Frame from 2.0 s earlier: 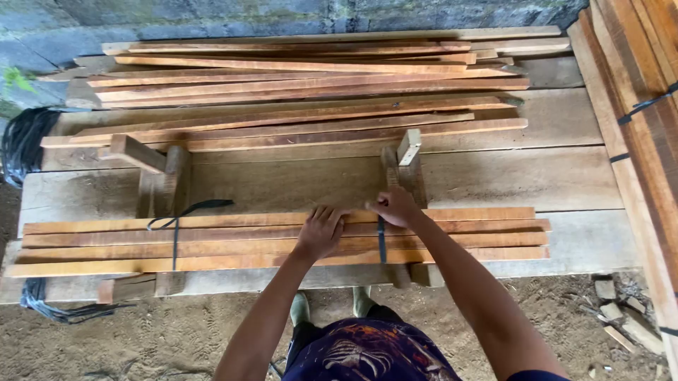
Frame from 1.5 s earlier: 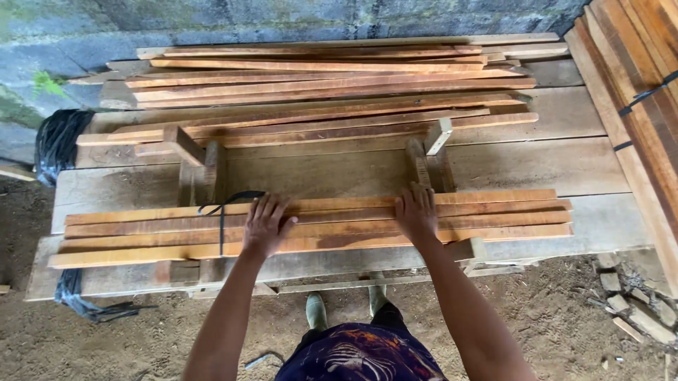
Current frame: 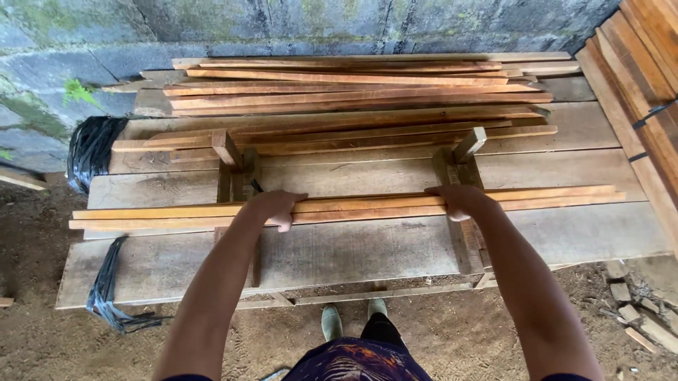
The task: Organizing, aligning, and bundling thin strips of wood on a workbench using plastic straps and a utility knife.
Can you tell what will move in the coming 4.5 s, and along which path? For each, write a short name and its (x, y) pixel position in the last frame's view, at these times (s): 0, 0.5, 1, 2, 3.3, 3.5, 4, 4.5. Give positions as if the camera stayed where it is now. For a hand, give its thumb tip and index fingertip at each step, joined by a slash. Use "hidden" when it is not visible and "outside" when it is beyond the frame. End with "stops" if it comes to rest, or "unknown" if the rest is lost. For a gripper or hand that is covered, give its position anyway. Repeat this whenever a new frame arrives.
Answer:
strapped bundle of four wood strips: (350, 207) (349, 195) (349, 192) (349, 195) stops
left hand: (280, 231)/(305, 197) (296, 211)/(295, 182) (345, 204)/(322, 187) (381, 204)/(372, 182) (455, 203)/(463, 173) (453, 201)/(459, 172) (451, 201)/(461, 176) (451, 204)/(456, 176)
right hand: (451, 214)/(427, 194) (422, 208)/(429, 177) (379, 205)/(394, 186) (388, 205)/(388, 183) (503, 197)/(502, 172) (512, 194)/(504, 166) (511, 197)/(506, 176) (508, 201)/(500, 179)

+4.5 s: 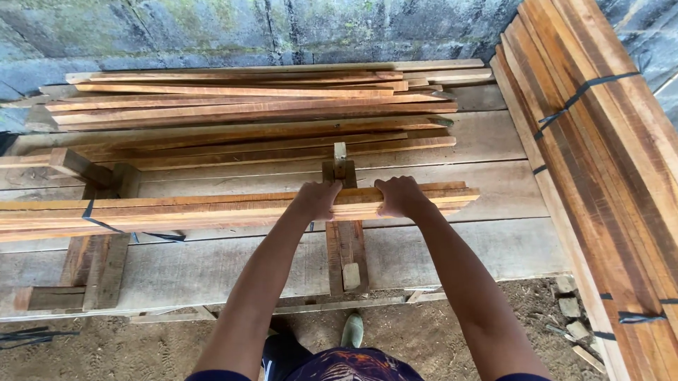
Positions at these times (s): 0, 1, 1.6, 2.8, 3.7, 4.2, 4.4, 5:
strapped bundle of four wood strips: (212, 211) (202, 210) (207, 206) (211, 206) (198, 207) (189, 209) stops
left hand: (330, 218)/(337, 188) (289, 216)/(288, 188) (210, 219)/(207, 195) (204, 219)/(200, 195) (99, 226)/(91, 191) (21, 236)/(8, 202) (19, 235)/(10, 206) (54, 236)/(46, 198)
right hand: (381, 214)/(379, 191) (375, 211)/(380, 191) (301, 219)/(312, 185) (225, 217)/(239, 197) (151, 221)/(166, 194) (99, 228)/(99, 197) (92, 228)/(96, 202) (87, 226)/(91, 202)

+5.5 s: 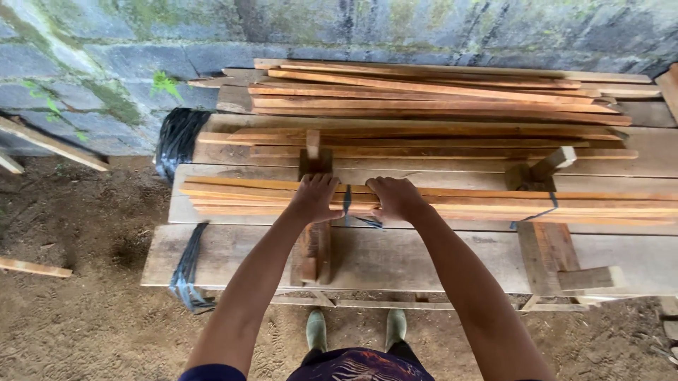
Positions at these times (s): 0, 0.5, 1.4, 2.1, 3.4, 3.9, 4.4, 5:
strapped bundle of four wood strips: (445, 204) (420, 202) (428, 214) (419, 200) (426, 193) (428, 175) (426, 177) (442, 177)
left hand: (340, 215)/(335, 184) (406, 216)/(390, 191) (415, 213)/(389, 195) (400, 201)/(387, 177) (374, 210)/(391, 183) (379, 183)/(381, 159) (372, 188)/(376, 163) (365, 181)/(373, 176)
right hand: (375, 212)/(372, 185) (448, 217)/(453, 190) (449, 219)/(459, 197) (443, 202)/(453, 175) (481, 223)/(470, 188) (474, 185)/(469, 158) (462, 190)/(470, 165) (363, 193)/(374, 149)

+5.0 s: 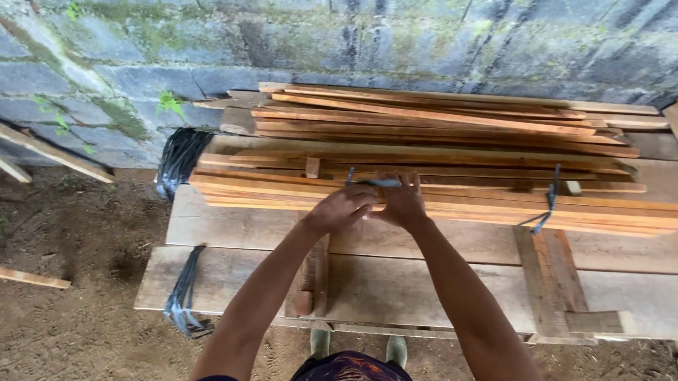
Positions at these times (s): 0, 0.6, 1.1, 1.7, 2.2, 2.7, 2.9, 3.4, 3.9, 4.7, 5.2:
strapped bundle of four wood strips: (445, 205) (438, 199) (436, 200) (433, 198) (434, 199) (442, 201) (438, 202) (429, 204) (426, 207) (425, 206) (427, 226)
left hand: (367, 207)/(375, 202) (272, 206)/(278, 171) (271, 202)/(273, 174) (258, 191)/(269, 172) (257, 186)/(272, 171) (320, 213)/(319, 174) (337, 209)/(334, 174) (387, 220)/(394, 177) (395, 219)/(389, 198) (394, 218)/(391, 199) (398, 238)/(391, 218)
right hand: (365, 217)/(377, 174) (323, 213)/(335, 179) (327, 207)/(342, 184) (340, 205)/(343, 186) (341, 202)/(342, 184) (344, 215)/(344, 176) (390, 217)/(386, 181) (478, 222)/(479, 189) (484, 223)/(475, 194) (483, 222)/(477, 197) (487, 242)/(481, 218)

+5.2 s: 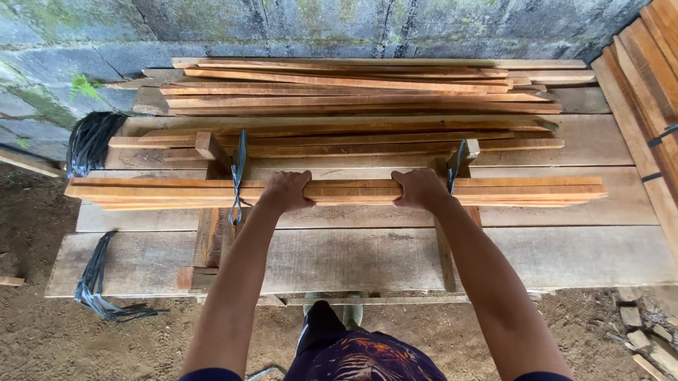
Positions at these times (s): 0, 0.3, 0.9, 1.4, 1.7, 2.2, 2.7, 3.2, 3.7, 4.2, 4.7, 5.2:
strapped bundle of four wood strips: (339, 192) (338, 205) (337, 207) (336, 203) (335, 205) (335, 202) (333, 197) (339, 200) (337, 199) (337, 198) (328, 199) (340, 193)
left hand: (310, 205)/(304, 186) (314, 221)/(303, 198) (315, 210)/(309, 186) (310, 190)/(299, 175) (312, 189)/(297, 185) (312, 184)/(295, 187) (308, 177)/(300, 178) (318, 198)/(314, 175) (285, 200)/(277, 179) (321, 239)/(317, 243) (302, 212)/(300, 222) (301, 212)/(300, 217)
right hand: (398, 203)/(395, 180) (397, 213)/(392, 187) (377, 207)/(394, 189) (374, 197)/(390, 184) (372, 186)/(391, 192) (369, 180)/(392, 194) (369, 170)/(384, 179) (368, 193)/(377, 170) (395, 196)/(410, 172) (380, 175)/(397, 183) (364, 176)/(385, 191) (387, 171)/(410, 182)

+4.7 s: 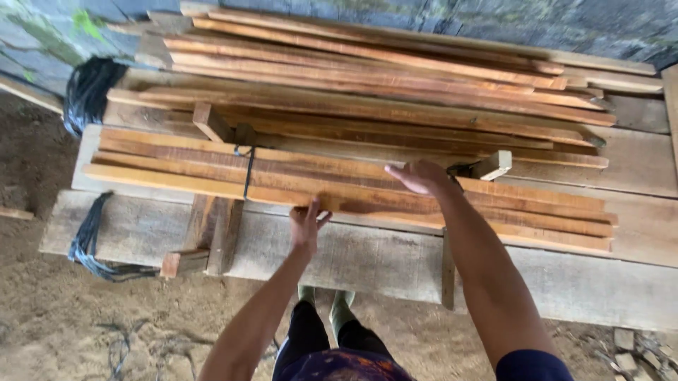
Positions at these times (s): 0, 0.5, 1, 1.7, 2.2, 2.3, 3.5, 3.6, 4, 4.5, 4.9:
strapped bundle of four wood strips: (344, 188) (359, 187) (419, 150) (630, 213) outside outside outside outside outside outside outside
left hand: (315, 199)/(312, 207) (314, 201)/(313, 205) (350, 159)/(341, 138) (526, 173)/(509, 152) (648, 193)/(624, 172) (662, 195)/(635, 174) outside outside outside outside outside
right hand: (387, 169)/(407, 187) (415, 173)/(438, 185) (545, 179)/(570, 183) outside outside outside outside outside outside outside outside

